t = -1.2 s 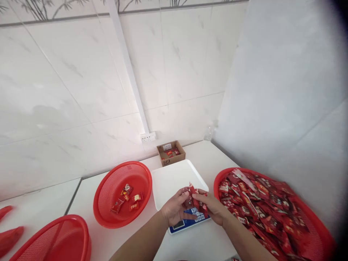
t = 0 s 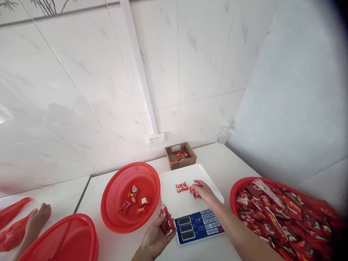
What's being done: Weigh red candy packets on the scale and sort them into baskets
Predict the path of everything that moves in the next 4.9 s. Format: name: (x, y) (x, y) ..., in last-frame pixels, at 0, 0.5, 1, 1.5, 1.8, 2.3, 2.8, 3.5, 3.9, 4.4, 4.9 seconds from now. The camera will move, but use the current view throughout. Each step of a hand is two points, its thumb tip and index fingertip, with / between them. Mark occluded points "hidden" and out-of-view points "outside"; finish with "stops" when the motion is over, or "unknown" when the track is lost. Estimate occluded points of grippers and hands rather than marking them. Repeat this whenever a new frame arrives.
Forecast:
red candy with white label: (196, 194) (197, 196) (192, 201) stops
long red candy stick: (167, 216) (174, 224) (191, 232) (204, 201) (189, 185) stops
dark red candy packet: (166, 226) (173, 237) (190, 252) (179, 247) (182, 242) outside outside (176, 207) (181, 200) stops
left hand: (165, 214)/(165, 214) (171, 221)/(170, 216) (194, 236)/(191, 235) (180, 243)/(178, 236) (182, 239)/(178, 237) outside outside (186, 207)/(181, 205) (181, 207)/(178, 202) (180, 250)/(177, 246) (184, 257)/(182, 251)
right hand: (191, 185)/(192, 182) (192, 185)/(195, 185) (189, 234)/(186, 228) (211, 202)/(216, 202) (202, 210)/(200, 203) outside outside (246, 229)/(245, 227) (248, 229)/(248, 227) (247, 228)/(246, 229) (244, 226)/(244, 228)

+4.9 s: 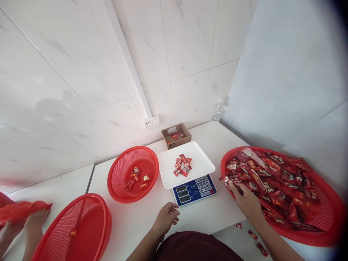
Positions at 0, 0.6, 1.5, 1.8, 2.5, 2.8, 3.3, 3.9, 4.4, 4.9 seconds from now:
red plastic basket: (133, 174) (133, 174) (133, 174) (133, 174) (133, 174) (133, 174) (133, 174) (133, 174) (133, 174) (135, 183)
dark red candy with white lettering: (225, 180) (181, 166) stops
left hand: (181, 211)/(179, 209) (179, 214)/(177, 212) (183, 219)/(181, 216) (181, 221)/(181, 217) (176, 219)/(174, 214) (177, 218)/(174, 214) unknown
right hand: (230, 184)/(231, 186) (192, 170)/(190, 168) (226, 189)/(224, 181) (226, 190)/(225, 182) (183, 173)/(180, 163) (184, 172)/(182, 166) (216, 182)/(215, 174) (220, 186)/(220, 178) stops

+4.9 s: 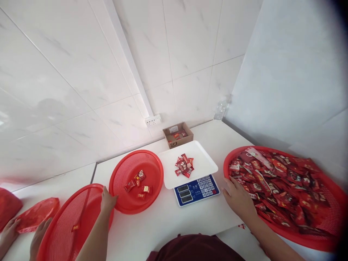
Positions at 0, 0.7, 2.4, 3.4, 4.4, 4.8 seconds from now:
red plastic basket: (136, 182) (103, 179) (127, 171) (127, 180) stops
dark red candy packet: (178, 172) (178, 172) (178, 172) (178, 172) (180, 171) (166, 171)
left hand: (117, 192)/(104, 186) (94, 213)/(106, 200) (161, 172)/(159, 166) (170, 160)/(171, 158) (175, 174)/(178, 167) (179, 176)/(182, 171)

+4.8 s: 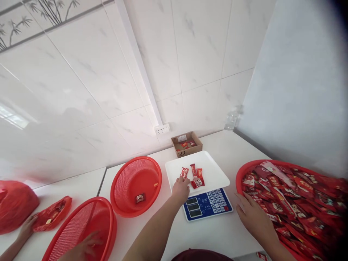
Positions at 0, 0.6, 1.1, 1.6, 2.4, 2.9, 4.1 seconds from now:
red and white patterned candy: (184, 173) (184, 173) (186, 172) (172, 177) (147, 187) stops
red candy with white label: (197, 183) (197, 183) (197, 183) (197, 183) (198, 182) (200, 183) (143, 197)
dark red candy packet: (174, 180) (153, 179) stops
left hand: (188, 187)/(190, 182) (168, 178)/(168, 174) (184, 175)/(186, 171) (144, 178)/(143, 175) (196, 184)/(198, 179) (198, 186)/(201, 182) (203, 174)/(201, 167)

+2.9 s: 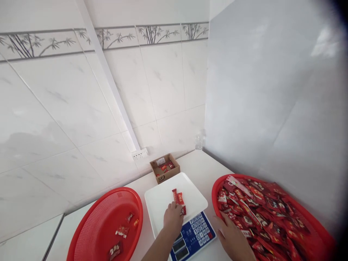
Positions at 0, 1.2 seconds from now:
red candy with white label: (181, 210) (116, 249)
left hand: (180, 215)/(183, 210) (183, 199)/(181, 192)

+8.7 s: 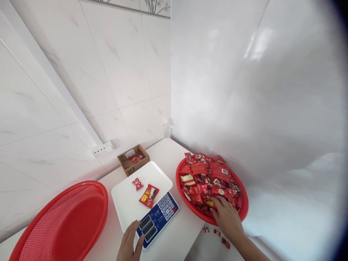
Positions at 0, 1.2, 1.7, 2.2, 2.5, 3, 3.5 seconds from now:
pinkish red candy packet: hidden hidden (207, 186) (160, 204) (138, 209) (132, 198) (135, 199)
small maroon candy packet: hidden hidden hidden (173, 190) (155, 197) (147, 180) (147, 180)
left hand: (139, 235)/(139, 222) (149, 221)/(150, 211) (137, 233)/(138, 223) (153, 213)/(153, 203) (138, 207)/(138, 205) (134, 200)/(132, 193) (137, 223)/(138, 220)
right hand: (215, 207)/(210, 198) (203, 188)/(205, 183) (208, 180)/(211, 180) (163, 190)/(167, 191) (152, 188)/(153, 192) (168, 191)/(166, 187) (209, 195)/(209, 190)

